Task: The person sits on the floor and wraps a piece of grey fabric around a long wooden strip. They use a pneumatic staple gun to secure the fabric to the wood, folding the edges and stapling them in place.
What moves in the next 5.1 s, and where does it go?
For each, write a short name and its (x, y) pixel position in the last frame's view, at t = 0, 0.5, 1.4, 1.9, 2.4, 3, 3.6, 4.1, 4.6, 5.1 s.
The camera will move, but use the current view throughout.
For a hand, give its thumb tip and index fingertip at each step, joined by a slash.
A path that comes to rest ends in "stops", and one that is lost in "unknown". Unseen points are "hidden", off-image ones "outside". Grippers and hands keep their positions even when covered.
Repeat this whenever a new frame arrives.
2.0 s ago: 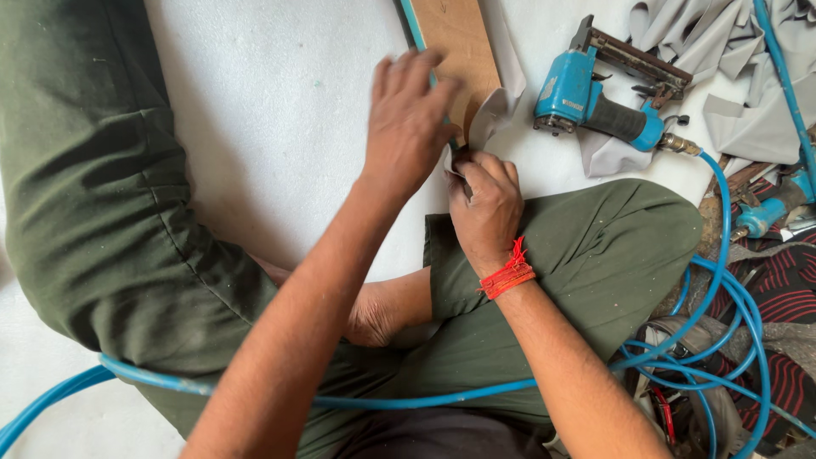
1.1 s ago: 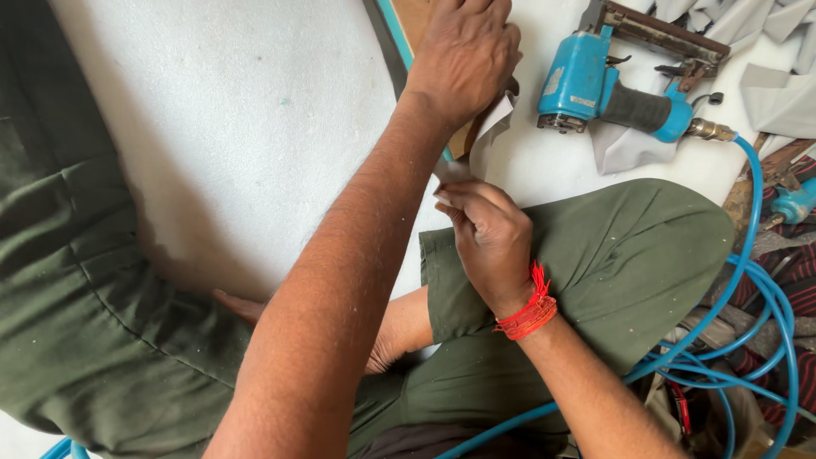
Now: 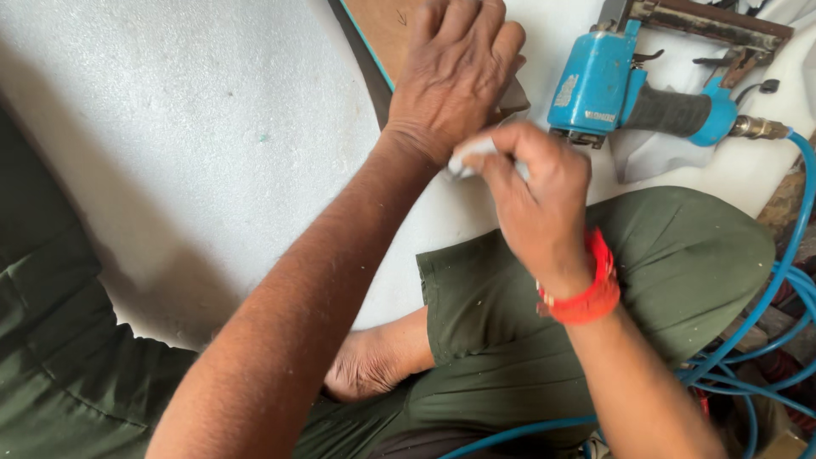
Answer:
long wooden strip with teal foam: (386, 32) (377, 13) (377, 4) outside outside outside outside (407, 35) (402, 14) (394, 8)
grey fabric piece: (472, 156) (474, 144) (473, 142) (488, 127) (483, 136) outside outside (485, 89) (484, 78) (480, 57)
blue pneumatic staple gun: (637, 87) (637, 87) (637, 87) (637, 87) (637, 87) (637, 87) (641, 80) (551, 147) (540, 137) (548, 131)
left hand: (515, 59)/(497, 41) (506, 66)/(502, 45) (493, 121)/(487, 61) (482, 171)/(443, 142) (464, 130)/(450, 136) (493, 90)/(488, 80) (466, 68)/(463, 50) (460, 108)/(447, 116) (456, 97)/(448, 108) (468, 110)/(447, 108)
right hand: (470, 151)/(471, 149) (482, 111)/(486, 112) (486, 74)/(490, 90) (501, 78)/(499, 79) (486, 78)/(477, 76) unknown

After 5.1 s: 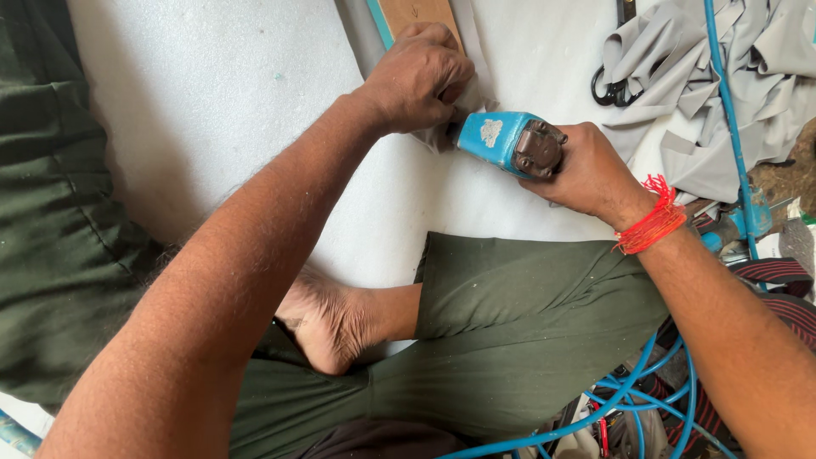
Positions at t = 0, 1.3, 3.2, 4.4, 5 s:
long wooden strip with teal foam: (417, 18) outside (393, 73) outside (398, 42)
grey fabric piece: (472, 70) outside (414, 12) outside (314, 61)
blue pneumatic staple gun: (510, 143) (567, 176) stops
left hand: (454, 113)/(442, 102) (470, 89)/(458, 88) outside (296, 167)/(288, 171) (343, 156)/(332, 177)
right hand: (522, 184)/(528, 163) (463, 116)/(460, 115) (525, 236)/(526, 233) unknown

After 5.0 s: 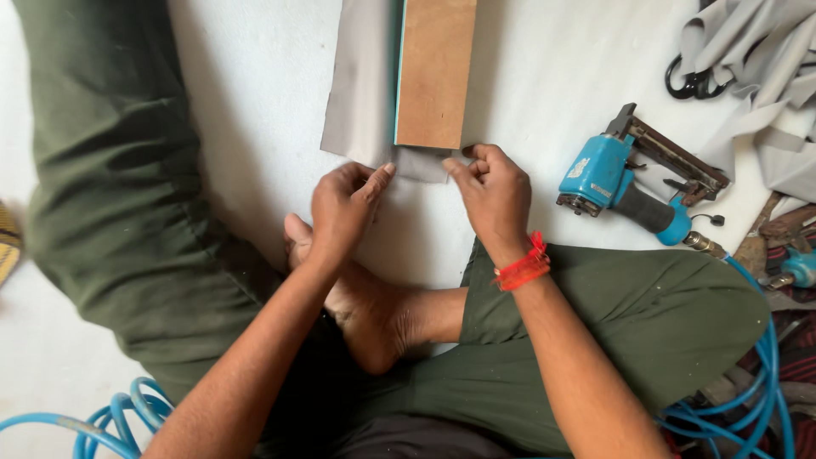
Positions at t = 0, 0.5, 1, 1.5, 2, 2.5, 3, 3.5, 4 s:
long wooden strip with teal foam: (436, 64) (433, 34) (416, 37) (423, 68) stops
grey fabric piece: (363, 83) (355, 54) (350, 52) (358, 78) (359, 76) (361, 75) (362, 70) (383, 64) (391, 68)
left hand: (388, 169)/(378, 188) (468, 149)/(384, 80) (442, 142)/(370, 76) (387, 176)/(362, 134) (406, 161)/(401, 158) (406, 163)/(400, 158) (371, 129)/(333, 116) (375, 140)/(367, 133) (386, 158)/(382, 156)
right hand: (450, 167)/(470, 157) (446, 162)/(452, 160) (440, 158)/(449, 172) (458, 157)/(473, 144) (454, 166)/(456, 139) (455, 170)/(448, 158) (457, 147)/(475, 136) (459, 144)/(463, 144) (452, 153)/(454, 145)

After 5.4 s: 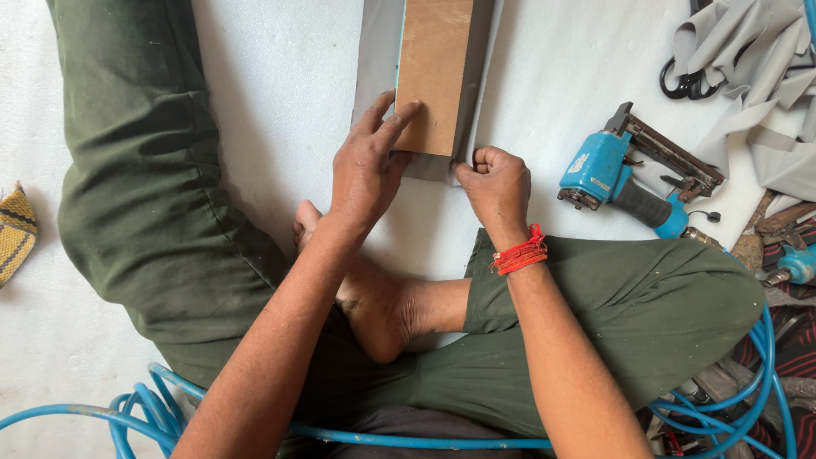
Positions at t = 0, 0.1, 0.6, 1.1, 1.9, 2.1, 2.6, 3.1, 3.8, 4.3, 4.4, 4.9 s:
grey fabric piece: (376, 70) (375, 70) (379, 74) (381, 72) (388, 82) (377, 82) (375, 65) (369, 95) (381, 116) (443, 175) (439, 173) (446, 133)
left hand: (403, 160)/(413, 105) (404, 159)/(413, 102) (387, 155)/(336, 109) (372, 142)/(359, 139) (383, 151)/(371, 132) (364, 151)/(346, 121) (440, 143)/(441, 104) (476, 63)/(468, 8) (466, 54)/(471, 8) (466, 58)/(474, 2) (464, 58)/(473, 8) (468, 61)/(475, 2)
right hand: (458, 164)/(474, 183) (457, 164)/(472, 184) (462, 163)/(474, 153) (459, 165)/(468, 157) (461, 166)/(479, 154) (462, 167)/(474, 164) (467, 181)/(455, 161) (463, 179)/(453, 176) (460, 190)/(457, 185) (462, 198)/(460, 197) (460, 201)/(460, 199) (462, 125)/(460, 121)

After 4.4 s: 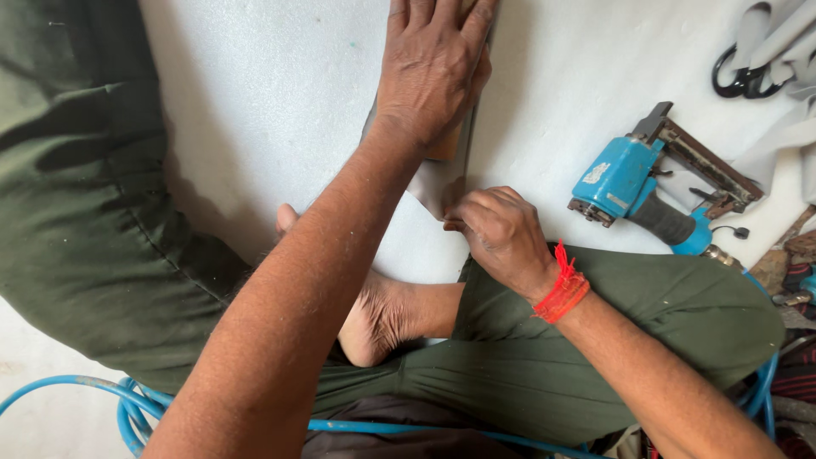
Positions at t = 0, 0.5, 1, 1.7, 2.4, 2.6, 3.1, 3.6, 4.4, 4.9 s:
long wooden strip with teal foam: (440, 77) (450, 65) (468, 23) (444, 11) outside outside outside (453, 33) (450, 43) (450, 37)
grey fabric piece: (436, 186) (444, 153) (432, 137) (441, 117) (444, 129) (444, 121) (451, 117) (443, 122) (444, 114) (445, 114)
blue pneumatic staple gun: (650, 185) (650, 185) (650, 185) (650, 185) (650, 185) (650, 185) (650, 185) (640, 186) (527, 168) (525, 173)
left hand: (477, 47)/outside (481, 51)/outside (475, 34)/outside (455, 161)/(440, 78) (447, 132)/(412, 136) (446, 134)/(407, 140) (446, 134)/(406, 135) (441, 124)/(416, 130) stops
right hand: (457, 219)/(457, 218) (463, 145)/(460, 140) (447, 91)/(447, 92) (442, 82)/(445, 85) (443, 74)/(445, 75) (492, 29)/(496, 37) (491, 42)/(488, 40) (575, 242)/(650, 155) (530, 206)/(513, 173) (528, 212)/(490, 162)

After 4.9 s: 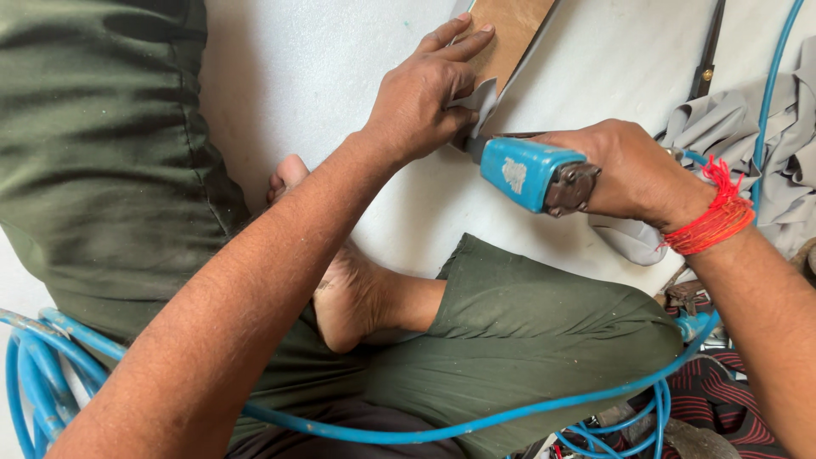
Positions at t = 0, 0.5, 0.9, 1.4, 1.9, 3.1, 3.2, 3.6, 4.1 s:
long wooden strip with teal foam: (509, 36) (513, 33) (514, 29) (516, 27) (521, 14) (547, 52) (549, 51) (557, 47) (550, 49)
grey fabric piece: (479, 105) (481, 105) (483, 108) (483, 103) (486, 115) (526, 122) (526, 122) (537, 122) (533, 119)
blue pneumatic staple gun: (535, 173) (532, 169) (534, 163) (535, 153) (603, 191) (623, 201) stops
left hand: (469, 113)/(455, 114) (463, 111)/(452, 114) (466, 109)/(450, 115) (466, 104)/(459, 111) (478, 115)/(460, 104) (461, 134)/(439, 111) (461, 131)/(445, 117) (483, 143)/(467, 150) (476, 141)/(465, 121)
right hand: (546, 202)/(523, 151) (544, 195)/(514, 141) (546, 187)/(525, 141) (551, 175)/(530, 137) (609, 235)/(607, 173) (525, 141)/(527, 136) (525, 142)/(527, 136) (527, 142)/(535, 133) (493, 175)/(509, 154)

